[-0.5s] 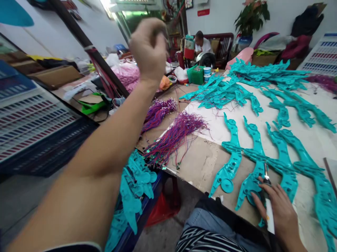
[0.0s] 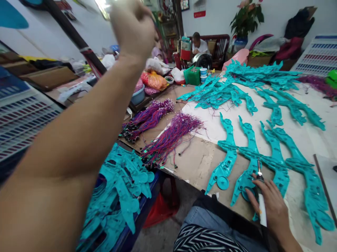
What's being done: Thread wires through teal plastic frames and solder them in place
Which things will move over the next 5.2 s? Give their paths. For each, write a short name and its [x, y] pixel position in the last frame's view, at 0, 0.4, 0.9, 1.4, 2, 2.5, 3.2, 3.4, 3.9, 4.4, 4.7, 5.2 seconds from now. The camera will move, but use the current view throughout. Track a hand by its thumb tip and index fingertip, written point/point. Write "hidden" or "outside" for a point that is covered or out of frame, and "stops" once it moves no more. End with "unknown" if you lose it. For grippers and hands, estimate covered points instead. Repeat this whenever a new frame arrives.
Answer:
white soldering iron: [261, 200] [295, 194] [200, 123] [214, 117] [211, 109] [220, 111] [222, 127] [227, 129] [233, 138] [201, 132] [224, 128] [223, 123]
red and blue wire lead: [157, 39] [170, 53] [189, 74] [185, 109] [188, 113] [187, 100] hidden hidden hidden hidden hidden hidden
right hand: [248, 188]/[252, 180] [272, 175]/[275, 167] [188, 123]/[194, 115] [202, 114]/[206, 109] [194, 105]/[203, 102] [203, 114]/[208, 107] [210, 125]/[215, 121] [214, 126]/[219, 123] [219, 132]/[224, 129] [193, 128]/[196, 124] [215, 123]/[221, 121] [208, 121]/[216, 117]

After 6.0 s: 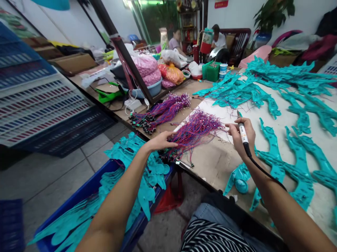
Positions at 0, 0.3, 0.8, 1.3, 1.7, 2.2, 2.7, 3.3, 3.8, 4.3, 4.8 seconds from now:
white soldering iron: [242, 131] [237, 133] [246, 132] [221, 126] [235, 124] [246, 126] [266, 126] [235, 136] [212, 135] [206, 132] [218, 129]
bundle of red and blue wires: [191, 134] [191, 134] [191, 134] [192, 132] [192, 131] [187, 110] [191, 77] [199, 128] [194, 126] [183, 132] [183, 132]
left hand: [176, 144]/[176, 134] [177, 125]/[178, 121] [174, 135]/[171, 137] [190, 153]/[182, 131] [179, 142]/[175, 136] [176, 114]/[176, 111] [192, 82]/[193, 85] [193, 159]/[197, 156] [180, 149]/[180, 138] [173, 129]/[175, 128] [188, 149]/[190, 151]
right hand: [231, 124]/[235, 123] [226, 126]/[229, 124] [234, 124]/[238, 123] [214, 124]/[215, 120] [227, 122]/[229, 118] [236, 121]/[239, 117] [253, 119]/[257, 115] [228, 132]/[227, 129] [208, 134]/[206, 129] [200, 130]/[202, 126] [202, 124]/[209, 120]

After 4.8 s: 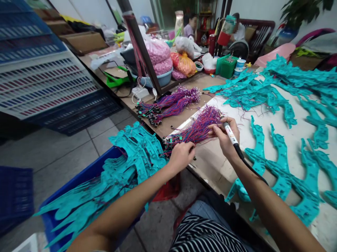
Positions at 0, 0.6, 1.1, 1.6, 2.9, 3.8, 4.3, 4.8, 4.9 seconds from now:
white soldering iron: [230, 133] [255, 127] [207, 115] [220, 106] outside [292, 199] [250, 192] [208, 146] [208, 145]
red and blue wire lead: hidden [184, 88] [196, 77] [189, 92] [257, 118] [228, 156] [209, 166] [194, 134] [194, 133]
left hand: [193, 148]/[195, 150] [181, 76]/[180, 76] [179, 35]/[186, 39] [168, 72]/[166, 73] [193, 121]/[194, 127] [208, 139]/[206, 140] [197, 134]/[195, 136] [188, 117]/[188, 119] [187, 116]/[187, 118]
right hand: [214, 125]/[221, 121] [238, 118]/[246, 114] [196, 117]/[200, 108] [207, 109]/[212, 102] outside [256, 180]/[268, 179] [235, 182]/[237, 182] [209, 142]/[206, 138] [209, 141]/[206, 138]

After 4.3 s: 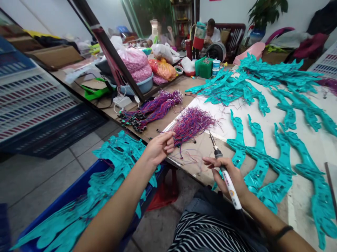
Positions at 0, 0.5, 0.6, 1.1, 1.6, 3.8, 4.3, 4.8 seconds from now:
white soldering iron: [225, 175] [193, 143] [193, 142] [270, 133] outside hidden hidden outside
red and blue wire lead: [190, 160] [176, 133] [175, 132] [218, 113] [244, 105] outside outside outside
left hand: [176, 132]/[175, 135] [165, 117]/[165, 119] [164, 116]/[165, 118] [163, 103]/[166, 106] [169, 111]/[170, 113] [250, 122]/[249, 118] [210, 138]/[208, 140] [223, 125]/[218, 128]
right hand: [214, 170]/[214, 168] [193, 139]/[190, 136] [193, 138]/[190, 136] [245, 117]/[267, 114] [313, 89]/outside unknown

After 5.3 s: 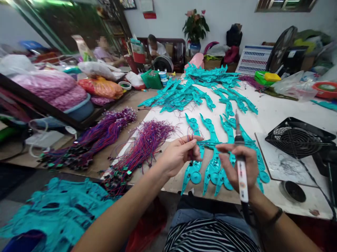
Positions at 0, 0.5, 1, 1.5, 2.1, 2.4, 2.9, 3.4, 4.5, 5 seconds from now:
white soldering iron: [241, 168] [227, 137] [207, 132] [204, 150] [226, 176] [223, 176] [222, 175] [221, 178] [208, 153] [207, 164]
red and blue wire lead: [191, 139] [183, 151] [183, 138] [188, 139] [194, 139] [194, 137] [194, 137] [193, 137] [190, 138] [189, 142]
left hand: [201, 140]/[202, 140] [169, 156]/[177, 154] [193, 146]/[192, 151] [194, 152]/[192, 155] [196, 155]/[196, 156] [196, 155]/[196, 156] [196, 155]/[196, 156] [196, 155]/[196, 156] [195, 156]/[196, 154] [194, 160]/[195, 161]
right hand: [218, 155]/[229, 152] [207, 144]/[212, 134] [195, 130]/[197, 127] [195, 148]/[196, 145] [214, 166]/[210, 161] [211, 166]/[207, 162] [213, 167]/[208, 163] [210, 169]/[206, 165] [200, 147]/[196, 139] [197, 157]/[195, 149]

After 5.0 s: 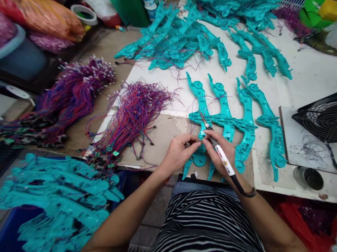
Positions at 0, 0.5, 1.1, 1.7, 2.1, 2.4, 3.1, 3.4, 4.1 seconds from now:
white soldering iron: [220, 153] [239, 178] [235, 180] [242, 182] [237, 181] [235, 181] [247, 176] [253, 167] [258, 161]
teal plastic frame: [248, 129] [248, 129] [248, 129] [248, 129] [248, 129] [248, 129] [248, 129] [249, 132] [254, 133]
left hand: [199, 142]/[200, 144] [198, 141]/[200, 143] [198, 141]/[198, 143] [198, 141]/[198, 143] [198, 141]/[199, 143] [199, 141]/[199, 143] [198, 141]/[198, 143] [198, 142]/[199, 143] [191, 140]/[192, 143]
right hand: [205, 141]/[203, 131] [222, 162]/[217, 159] [217, 163]/[212, 161] [225, 163]/[219, 159] [218, 163]/[213, 160] [217, 164]/[213, 161] [230, 160]/[227, 153] [236, 151]/[235, 140] [245, 149]/[246, 139]

